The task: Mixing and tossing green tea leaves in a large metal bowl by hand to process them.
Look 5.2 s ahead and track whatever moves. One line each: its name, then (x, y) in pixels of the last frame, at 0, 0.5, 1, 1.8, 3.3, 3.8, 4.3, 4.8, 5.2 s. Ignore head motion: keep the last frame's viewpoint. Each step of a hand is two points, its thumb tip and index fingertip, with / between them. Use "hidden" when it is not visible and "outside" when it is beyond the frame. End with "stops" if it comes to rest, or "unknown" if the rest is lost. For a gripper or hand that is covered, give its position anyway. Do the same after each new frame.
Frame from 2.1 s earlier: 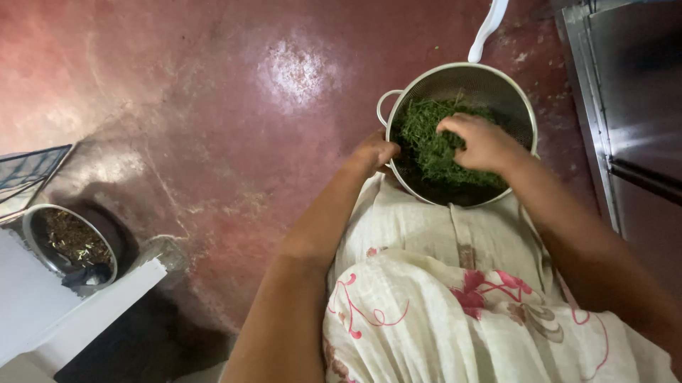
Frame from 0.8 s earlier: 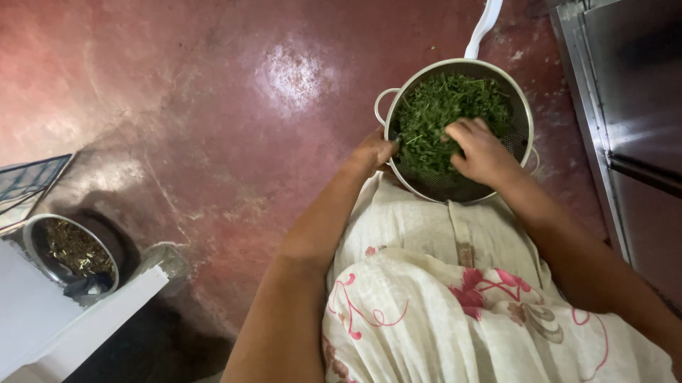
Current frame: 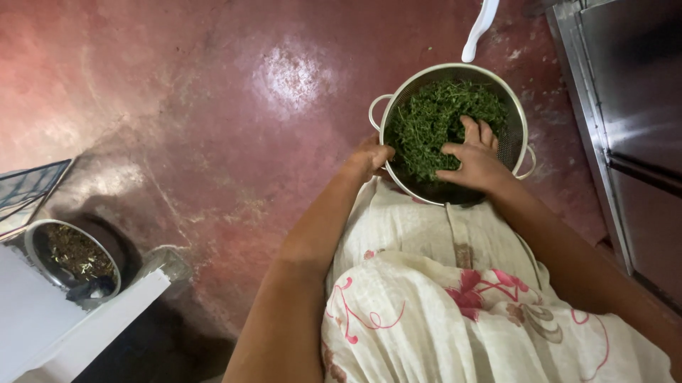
left hand: (396, 155)/(389, 137) (396, 155)/(387, 142) (402, 161)/(391, 152) (398, 160)/(388, 146) (402, 162)/(390, 147) (402, 159)/(390, 143) stops
right hand: (437, 173)/(445, 152) (440, 175)/(446, 158) (461, 146)/(480, 118) (475, 135)/(468, 127) (450, 140)/(452, 125) (450, 148)/(436, 132) (448, 171)/(436, 150) (438, 160)/(441, 143) (460, 153)/(457, 128)

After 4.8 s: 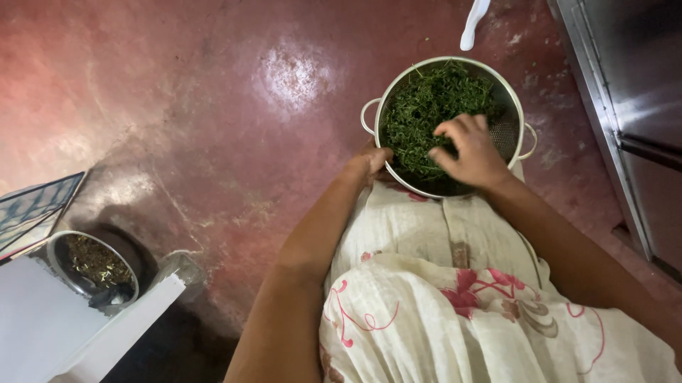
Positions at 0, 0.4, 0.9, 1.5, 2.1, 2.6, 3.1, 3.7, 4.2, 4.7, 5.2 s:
perforated metal colander: (450, 128) (450, 127) (455, 126) (462, 124) (478, 116) (458, 124) (467, 107) (492, 117) (488, 112) (486, 111) (480, 114)
bunch of green tea leaves: (439, 120) (442, 122) (447, 112) (452, 118) (467, 135) (444, 147) (454, 124) (487, 131) (478, 148) stops
left hand: (398, 156)/(380, 140) (396, 154)/(383, 139) (407, 153)/(389, 138) (422, 170)/(406, 154) (449, 176)/(431, 160) (441, 178)/(419, 166) (446, 169)/(424, 157) (451, 171)/(434, 153) (447, 171)/(426, 151) stops
right hand: (436, 152)/(437, 134) (458, 143)/(453, 118) (437, 156)/(434, 124) (452, 174)/(435, 166) (469, 135)/(465, 124) (460, 147)/(454, 132) (469, 135)/(459, 132) (488, 138)/(467, 120) (497, 149)/(485, 136) (493, 144)/(476, 127) (490, 129)/(470, 115)

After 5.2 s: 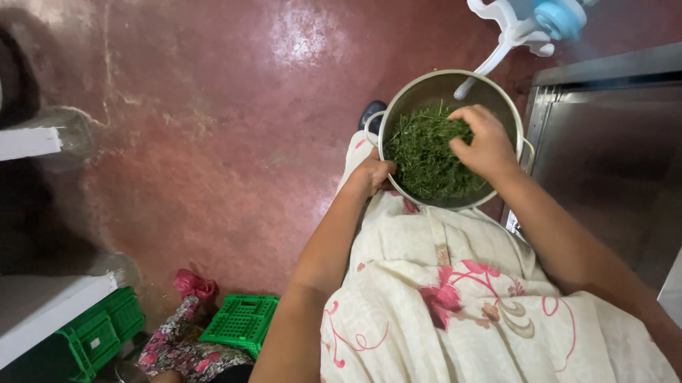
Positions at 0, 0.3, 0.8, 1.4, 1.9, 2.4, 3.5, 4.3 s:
bunch of green tea leaves: (436, 152) (436, 140) (438, 156) (437, 140) (438, 153) (432, 130) (435, 135) (433, 156)
right hand: (456, 144)/(450, 121) (441, 164)/(436, 136) (429, 163)/(428, 131) (439, 163)/(439, 136) (426, 157)/(429, 119) (446, 129)/(446, 107) (462, 148)/(460, 112) (433, 158)/(441, 120)

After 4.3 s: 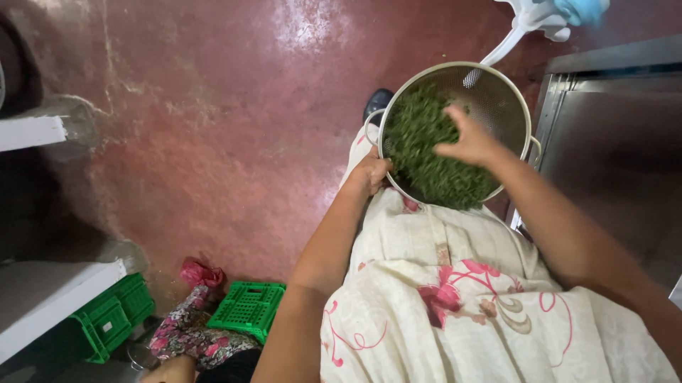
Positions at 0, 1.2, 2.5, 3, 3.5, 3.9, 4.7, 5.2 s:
perforated metal colander: (455, 135) (446, 126) (448, 130) (448, 127) stops
bunch of green tea leaves: (435, 149) (430, 129) (433, 130) (435, 130) (442, 124) (440, 124) (443, 121) (431, 128)
right hand: (435, 152)/(444, 112) (452, 139)/(454, 101) (468, 133)/(469, 95) (459, 137)/(450, 109) (450, 134)/(445, 122) (420, 156)/(412, 143) (430, 160)/(424, 123) (437, 140)/(430, 120)

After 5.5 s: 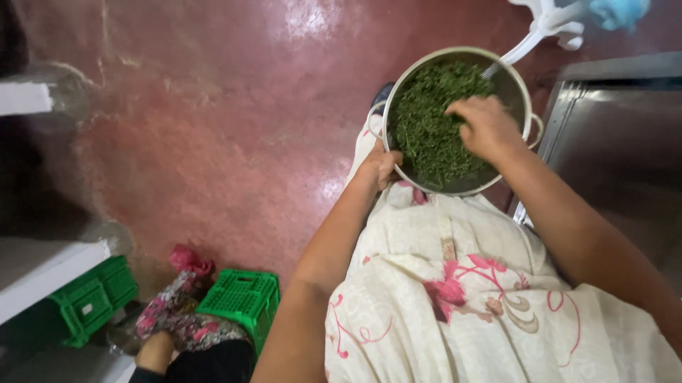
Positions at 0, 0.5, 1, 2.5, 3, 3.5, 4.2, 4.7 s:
perforated metal colander: (457, 121) (436, 107) (418, 102) (449, 114) (436, 112) (438, 107) (445, 115) (450, 116)
bunch of green tea leaves: (442, 122) (429, 108) (414, 100) (455, 116) (482, 122) (461, 113) (448, 115) (489, 119)
left hand: (407, 161)/(390, 134) (390, 146)/(378, 130) (358, 116)/(357, 105) (423, 117)/(435, 125) (441, 130)/(456, 132) (412, 118)/(432, 122) (424, 114)/(454, 105) (455, 104)/(503, 97)
right hand: (464, 129)/(448, 115) (501, 109)/(509, 95) (465, 127)/(488, 138) (447, 166)/(470, 153) (437, 160)/(474, 145) (434, 155)/(471, 138) (436, 171)/(469, 159) (431, 170)/(465, 158)

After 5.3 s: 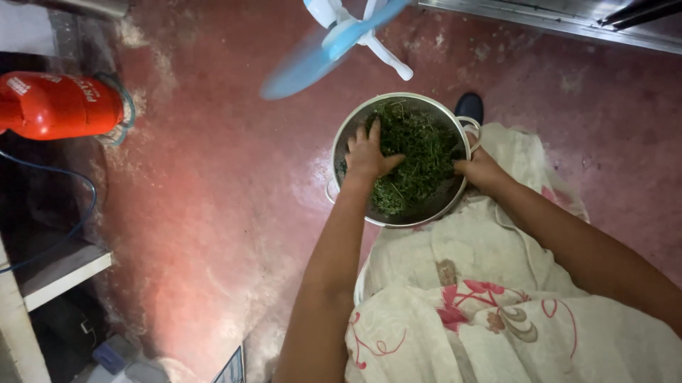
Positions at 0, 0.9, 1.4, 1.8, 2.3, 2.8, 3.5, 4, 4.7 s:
bunch of green tea leaves: (403, 157) (406, 158) (408, 155) (410, 152) (415, 152) (416, 153) (413, 150) (406, 153) (405, 153)
left hand: (403, 158)/(376, 121) (382, 169)/(379, 144) (390, 165)/(396, 139) (394, 166)/(384, 139) (402, 176)/(405, 154) (398, 173)/(402, 151) (387, 174)/(390, 153) (400, 180)/(409, 152) (414, 182)/(422, 157)
right hand: (454, 167)/(455, 129) (454, 168)/(443, 140) (460, 168)/(451, 135) (459, 168)/(452, 135) (461, 167)/(455, 135) (458, 167)/(453, 129) (458, 168)/(451, 138) (459, 170)/(453, 134) (453, 168)/(445, 137)

